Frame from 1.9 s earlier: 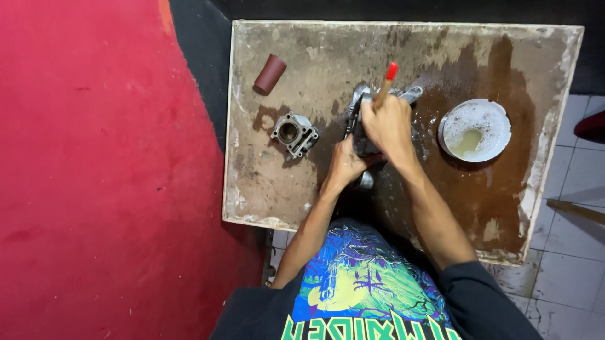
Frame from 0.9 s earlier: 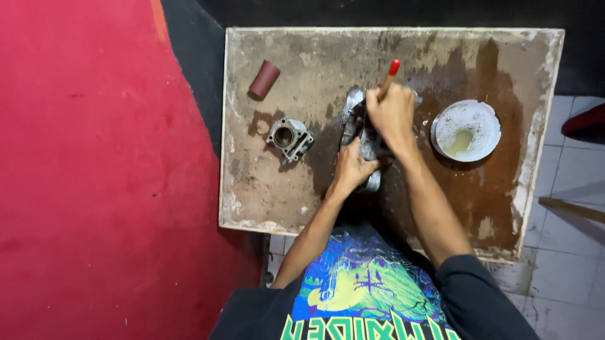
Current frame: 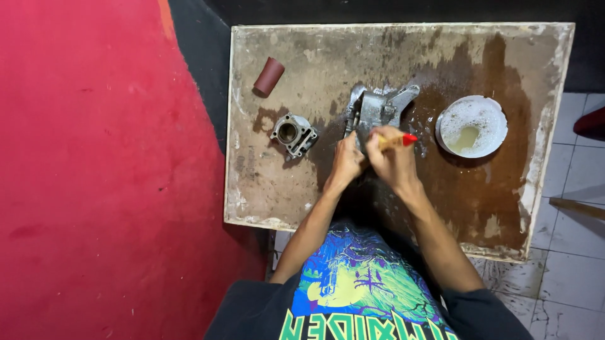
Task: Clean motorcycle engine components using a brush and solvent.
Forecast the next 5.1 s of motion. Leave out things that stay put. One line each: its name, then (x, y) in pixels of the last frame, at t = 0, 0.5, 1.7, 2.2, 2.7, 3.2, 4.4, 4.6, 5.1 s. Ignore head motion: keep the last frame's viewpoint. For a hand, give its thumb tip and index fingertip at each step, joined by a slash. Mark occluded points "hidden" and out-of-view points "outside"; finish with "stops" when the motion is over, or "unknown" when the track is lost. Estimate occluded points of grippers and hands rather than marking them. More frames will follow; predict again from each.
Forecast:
wooden paintbrush with red tip: (386, 144) (389, 117) (379, 153) (377, 162) (392, 160) (387, 157) (377, 116) (381, 140) (392, 137)
silver engine crankcase: (375, 118) (366, 128) (374, 119) (377, 121) (378, 123) (373, 120) (362, 133) (364, 122) (366, 119)
left hand: (362, 152)/(362, 141) (381, 154)/(365, 141) (370, 149)/(367, 143) (372, 148)/(369, 140) (381, 151)/(374, 139) (369, 147)/(366, 136) (369, 154)/(362, 140) (364, 153)/(360, 137) (364, 149)/(361, 130)
right hand: (372, 138)/(372, 134) (378, 112)/(380, 107) (368, 149)/(368, 146) (367, 156)/(366, 153) (379, 154)/(378, 150) (373, 150)/(374, 147) (359, 118)/(360, 115) (367, 140)/(370, 137) (375, 133)/(374, 133)

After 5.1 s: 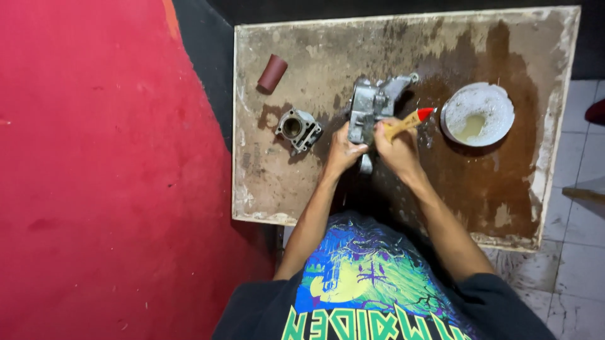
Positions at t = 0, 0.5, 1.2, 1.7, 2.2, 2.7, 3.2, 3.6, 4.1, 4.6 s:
wooden paintbrush with red tip: (395, 129) (405, 121) (424, 81) (421, 73) (431, 64) (425, 58) (398, 75) (399, 108) (391, 115) (391, 125)
left hand: (368, 143)/(365, 125) (370, 143)/(363, 128) (375, 141)/(364, 127) (385, 152)/(373, 135) (386, 143)/(373, 130) (375, 142)/(362, 129) (368, 142)/(357, 128) (370, 143)/(355, 127) (378, 145)/(343, 123) (369, 157)/(347, 118)
right hand: (378, 125)/(377, 125) (390, 121)/(388, 124) (409, 80)/(404, 92) (407, 73)/(404, 76) (415, 62)/(410, 68) (409, 58)/(402, 77) (384, 71)/(382, 81) (379, 113)/(379, 103) (372, 116)/(372, 106) (374, 120)/(377, 122)

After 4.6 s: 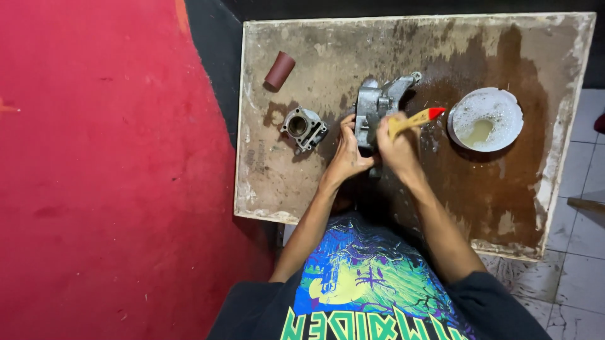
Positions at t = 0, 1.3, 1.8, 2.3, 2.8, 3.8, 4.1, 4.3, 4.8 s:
wooden paintbrush with red tip: (399, 127) (420, 137) (424, 149) (416, 133) (404, 140) (420, 141) (507, 110) (491, 119) (505, 130)
left hand: (376, 158)/(355, 118) (387, 183)/(363, 120) stops
right hand: (383, 121)/(385, 123) (400, 135)/(400, 133) (402, 136)/(405, 134) (398, 129)/(398, 131) (390, 134)/(390, 138) (403, 150)/(399, 154) (504, 109)/(503, 109) (482, 121)/(482, 125) (493, 130)/(499, 123)

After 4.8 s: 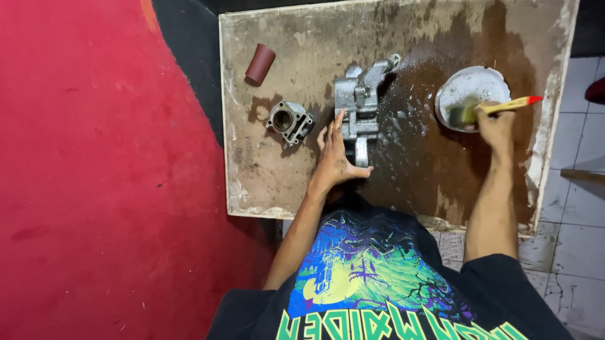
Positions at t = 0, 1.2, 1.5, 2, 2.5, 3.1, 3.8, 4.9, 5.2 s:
wooden paintbrush with red tip: (492, 109) (389, 124) (386, 136) (385, 138) (404, 122) (388, 150) (390, 140) (392, 140) (393, 128)
silver engine crankcase: (359, 109) (359, 108) (359, 106) (359, 109) (360, 109) (349, 106) (349, 96) (359, 81) (361, 84)
left hand: (371, 173)/(339, 113) (371, 177)/(344, 111) (368, 178)/(343, 110) (365, 172)/(343, 111) (372, 173)/(342, 110) (363, 171)/(329, 110) (363, 148)/(323, 88) (367, 128)/(334, 65) (369, 133)/(337, 68)
right hand: (480, 110)/(485, 102) (372, 126)/(374, 123) (374, 138)/(374, 134) (373, 141)/(373, 139) (380, 126)/(379, 125) (374, 142)/(375, 138) (376, 131)/(374, 125) (373, 129)/(373, 124) (375, 112)/(372, 107)

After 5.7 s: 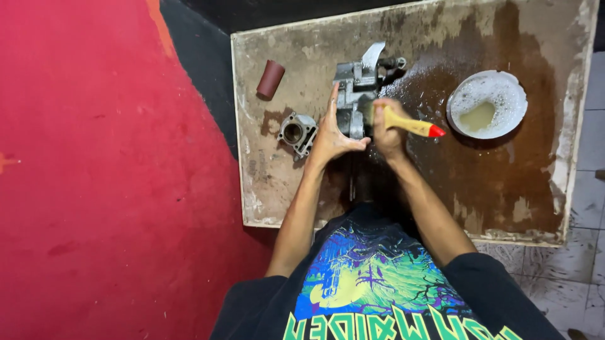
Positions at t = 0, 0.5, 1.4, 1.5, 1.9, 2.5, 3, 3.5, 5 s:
wooden paintbrush with red tip: (396, 122) (404, 114) (409, 128) (422, 117) (409, 124) (394, 107) (410, 90) (417, 117) (499, 98)
silver engine crankcase: (358, 93) (355, 96) (351, 92) (355, 94) (357, 88) (364, 85) (364, 86) (351, 99) (373, 130)
left hand: (371, 143)/(334, 81) (371, 147)/(332, 83) (367, 147)/(323, 84) (373, 149)/(327, 84) (371, 148)/(366, 95) (376, 143)/(372, 95) (377, 147)/(374, 96) (373, 150)/(357, 105) (384, 178)/(352, 126)
right hand: (378, 107)/(376, 103) (384, 104)/(381, 100) (390, 114)/(386, 112) (400, 104)/(395, 99) (387, 115)/(383, 111) (381, 97)/(382, 92) (396, 88)/(396, 85) (404, 108)/(395, 114) (493, 96)/(502, 90)

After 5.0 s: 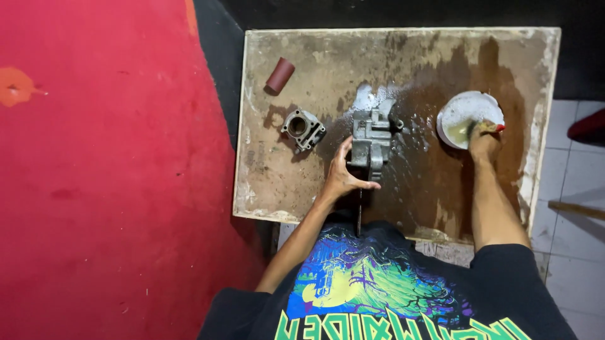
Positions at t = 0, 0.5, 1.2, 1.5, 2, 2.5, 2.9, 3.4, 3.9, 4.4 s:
wooden paintbrush with red tip: (482, 128) (508, 130) (387, 160) (358, 187) (382, 171) (431, 181) (432, 190) (406, 170) (407, 185) (416, 157)
silver engine crankcase: (372, 140) (382, 144) (385, 144) (391, 140) (387, 145) (388, 150) (385, 148) stops
left hand: (379, 187)/(353, 134) (388, 193)/(365, 140) (386, 176)/(377, 151) (380, 165)/(376, 148) (386, 185)/(374, 150) (391, 198)/(372, 148) (389, 198)/(369, 145) (386, 197)/(366, 147) stops
right hand: (477, 125)/(485, 121) (509, 115)/(502, 117) (385, 152)/(383, 145) (366, 184)/(364, 169) (371, 170)/(377, 167) (415, 161)/(415, 160) (415, 172)/(417, 169) (390, 159)/(393, 164) (393, 172)/(394, 175) (402, 150)/(404, 147)

